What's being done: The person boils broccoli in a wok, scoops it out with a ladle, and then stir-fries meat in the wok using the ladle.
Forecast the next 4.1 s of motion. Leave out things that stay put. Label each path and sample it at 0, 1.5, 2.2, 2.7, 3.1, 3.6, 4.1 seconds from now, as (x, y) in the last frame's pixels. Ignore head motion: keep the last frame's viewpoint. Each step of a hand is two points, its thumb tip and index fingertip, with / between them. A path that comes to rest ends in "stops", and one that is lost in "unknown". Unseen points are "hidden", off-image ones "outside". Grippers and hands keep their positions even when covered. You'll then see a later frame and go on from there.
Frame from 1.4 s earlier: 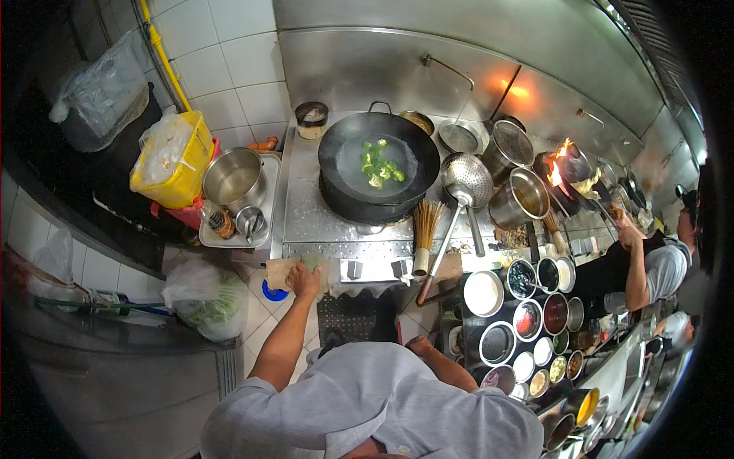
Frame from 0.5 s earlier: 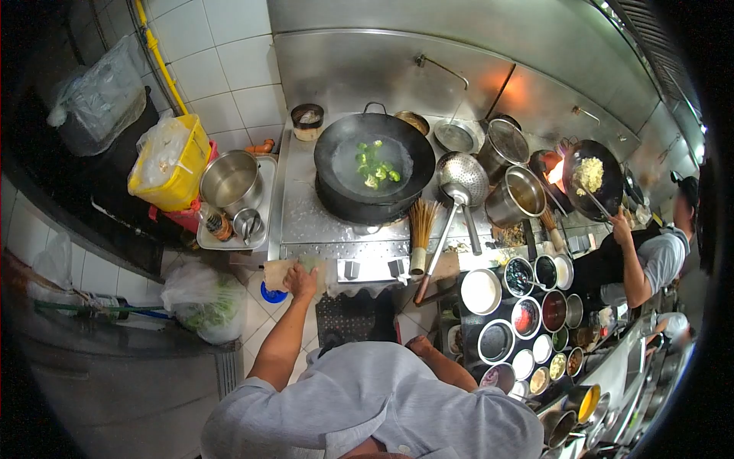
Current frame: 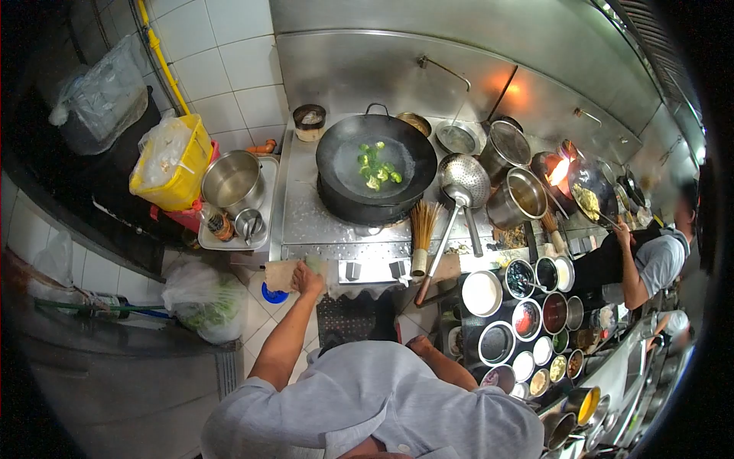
left hand: (319, 274)/(302, 265) (299, 264)/(302, 259) (307, 268)/(301, 262) stops

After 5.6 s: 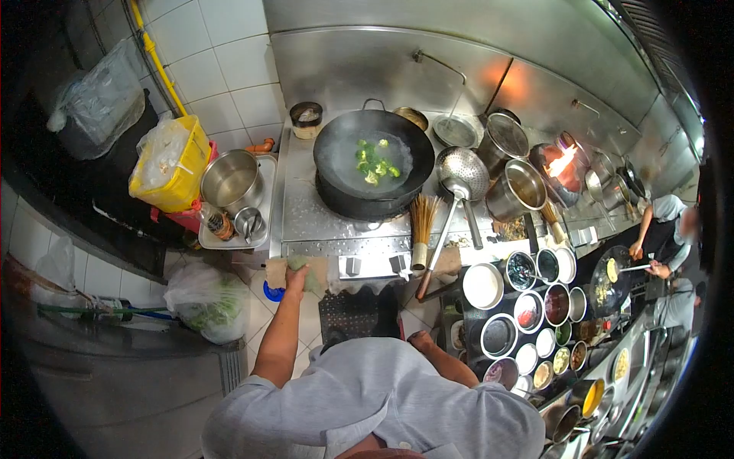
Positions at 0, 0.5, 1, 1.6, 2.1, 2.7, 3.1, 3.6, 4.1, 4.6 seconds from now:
long steel ladle with wooden handle: (446, 227) (446, 227) (446, 227) (446, 227) (446, 227) (451, 228) (469, 182) (480, 106) (459, 209) (450, 226)
right hand: (408, 339)/(407, 340) (409, 339)/(408, 340) (407, 340)/(406, 341) (408, 341)/(407, 341) (408, 341)/(408, 341) (428, 272)/(429, 279) (454, 230)/(459, 219) (475, 122)/(474, 120) (445, 255)/(461, 238) (432, 276)/(437, 275)

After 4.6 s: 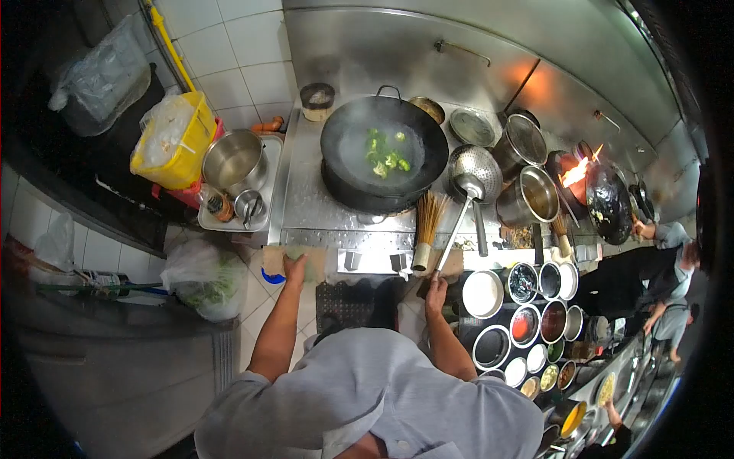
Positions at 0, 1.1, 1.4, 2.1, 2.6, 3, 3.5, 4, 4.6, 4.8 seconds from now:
right hand: (432, 278)/(438, 277) (402, 329)/(400, 329) (401, 332)/(399, 330) (402, 339)/(402, 335) stops

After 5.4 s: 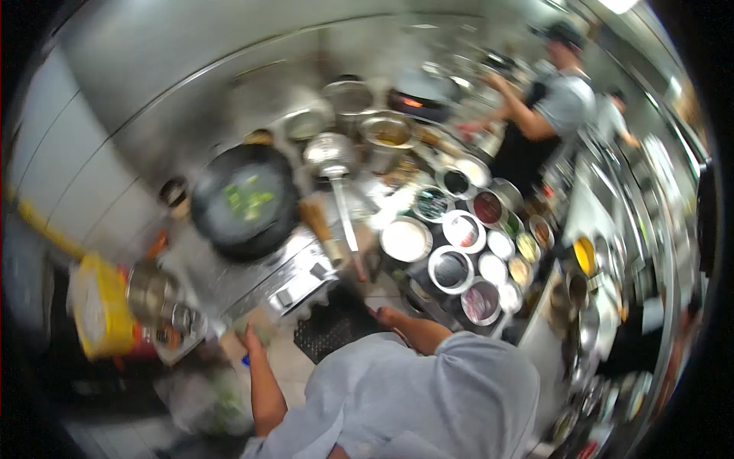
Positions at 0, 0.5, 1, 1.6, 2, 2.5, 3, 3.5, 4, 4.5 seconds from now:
long steel ladle with wooden handle: (343, 212) (343, 212) (343, 212) (343, 212) (343, 212) (343, 212) (343, 212) (343, 212) (344, 205) (291, 184)
left hand: (250, 322)/(246, 318) (250, 320)/(246, 320) (254, 313)/(248, 320) (262, 297)/(252, 310) (244, 308)/(239, 324) (246, 319)/(237, 332) stops
right hand: (375, 319)/(378, 318) (408, 357)/(410, 360) (415, 328)/(416, 333) (425, 332)/(428, 338) (426, 340)/(430, 346) (385, 323)/(388, 326) (362, 305)/(361, 309) (366, 292)/(369, 295) (352, 256)/(355, 260) (327, 228)/(320, 207)

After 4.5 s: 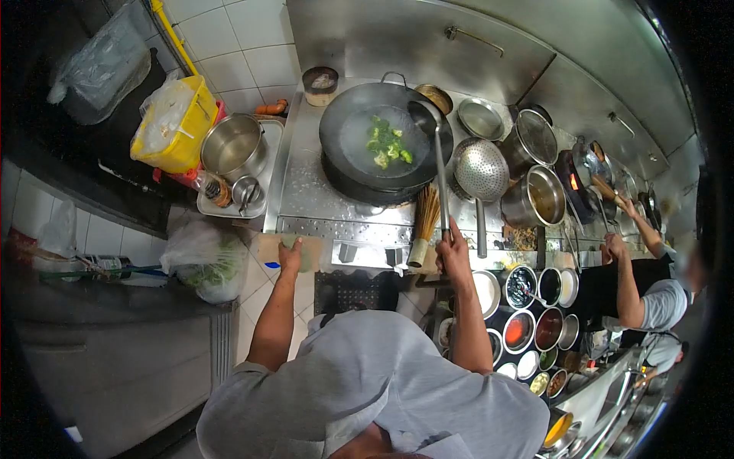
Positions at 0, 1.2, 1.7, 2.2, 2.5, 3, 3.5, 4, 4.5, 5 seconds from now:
long steel ladle with wooden handle: (440, 172) (401, 156) (414, 152) (415, 163) (414, 165) (413, 161) (410, 182) (424, 197) (447, 194) (422, 164)
right hand: (441, 244)/(450, 219) (416, 220)/(420, 194) (422, 210)/(426, 184) (427, 230)/(433, 202) (427, 233)/(432, 203) (421, 220)/(427, 194) (431, 258)/(432, 227) (450, 271)/(450, 240) (479, 265)/(478, 232) (432, 228)/(438, 203)

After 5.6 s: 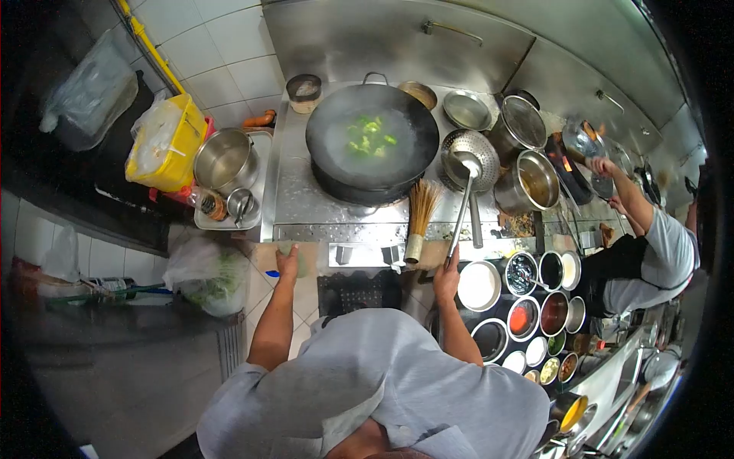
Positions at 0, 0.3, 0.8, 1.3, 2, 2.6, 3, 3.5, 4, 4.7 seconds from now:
right hand: (444, 265)/(460, 245) (424, 271)/(448, 252) stops

